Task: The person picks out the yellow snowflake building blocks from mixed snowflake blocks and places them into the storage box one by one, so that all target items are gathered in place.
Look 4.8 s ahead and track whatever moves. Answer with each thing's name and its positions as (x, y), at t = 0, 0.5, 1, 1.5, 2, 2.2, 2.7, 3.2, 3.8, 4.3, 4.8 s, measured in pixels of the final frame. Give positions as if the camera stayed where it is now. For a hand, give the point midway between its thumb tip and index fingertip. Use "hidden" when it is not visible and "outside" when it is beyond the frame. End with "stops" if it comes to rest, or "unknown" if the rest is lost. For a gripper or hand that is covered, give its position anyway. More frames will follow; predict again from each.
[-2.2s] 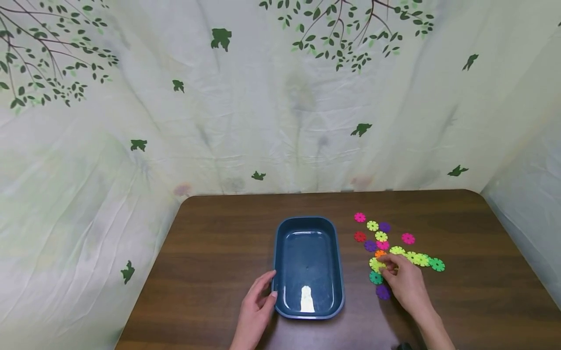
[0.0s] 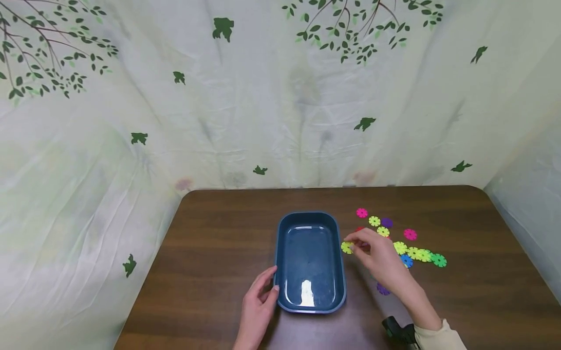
yellow snowflake block: (347, 247) (334, 252) (323, 255) (312, 259) (303, 262) (300, 266) (293, 265) (292, 273) (291, 276) stops
right hand: (340, 246) (325, 250) (316, 252) (303, 256) (294, 258) (291, 260) (284, 260) (283, 268) (282, 269) (282, 263) (286, 256)

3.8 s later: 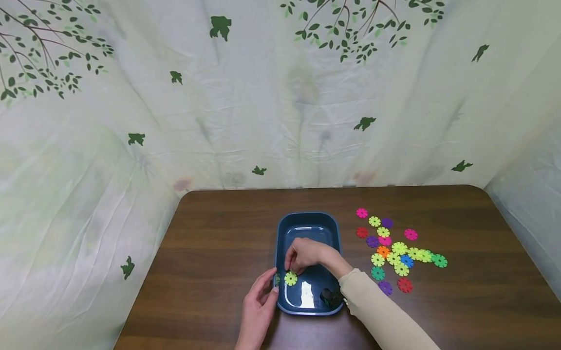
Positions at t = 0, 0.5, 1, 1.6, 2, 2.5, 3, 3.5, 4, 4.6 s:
right hand: (282, 270) (281, 265) (285, 257) (298, 260) (312, 264) (339, 263) (366, 263) (383, 262) (390, 263) (393, 268)

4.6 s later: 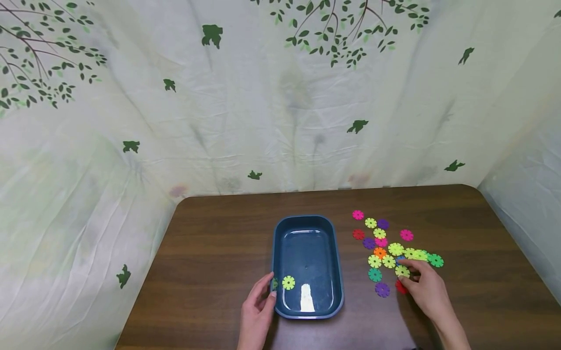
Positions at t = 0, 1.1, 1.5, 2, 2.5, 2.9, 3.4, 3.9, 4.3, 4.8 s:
yellow snowflake block: (402, 271) (397, 271) (391, 263) (378, 258) (368, 256) (358, 254) (346, 250) (332, 252) (321, 253) (312, 254)
right hand: (390, 269) (388, 270) (384, 263) (372, 256) (361, 254) (351, 253) (340, 248) (325, 250) (314, 251) (305, 252)

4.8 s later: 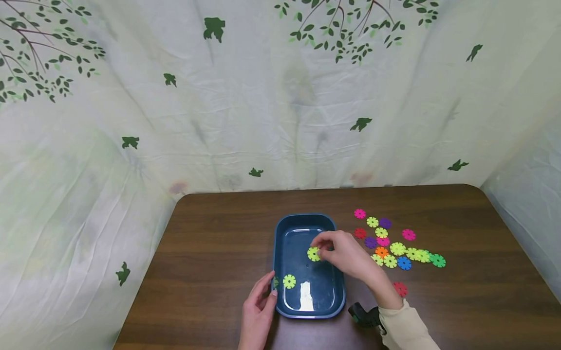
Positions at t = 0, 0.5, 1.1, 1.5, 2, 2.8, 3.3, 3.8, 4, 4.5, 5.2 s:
yellow snowflake block: (314, 254) (301, 251) (290, 248) (288, 253) (288, 261) (289, 268) stops
right hand: (307, 251) (294, 246) (282, 244) (280, 249) (280, 256) (279, 262) (281, 256) (281, 244) (283, 242) (301, 245) (327, 257)

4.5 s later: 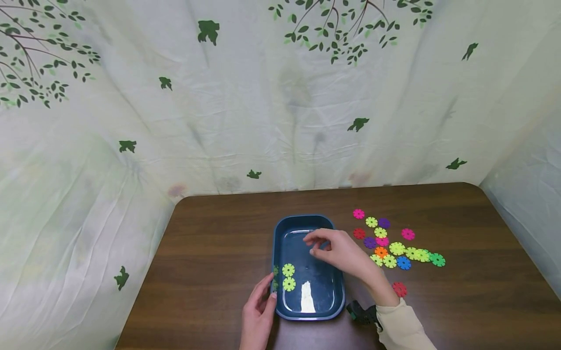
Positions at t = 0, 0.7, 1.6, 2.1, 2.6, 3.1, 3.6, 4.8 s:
right hand: (300, 247) (326, 258) (356, 259) (368, 257) (367, 259) stops

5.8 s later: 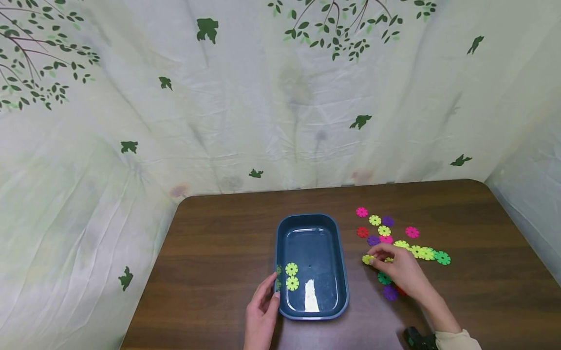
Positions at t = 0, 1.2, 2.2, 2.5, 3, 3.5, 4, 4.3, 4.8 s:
yellow snowflake block: (368, 259) (357, 249) (340, 245) (333, 243) (324, 242) (315, 241) (310, 242) (306, 242) (299, 244)
right hand: (361, 260) (350, 249) (332, 243) (326, 242) (316, 240) (307, 237) (302, 238) (299, 237) (292, 239)

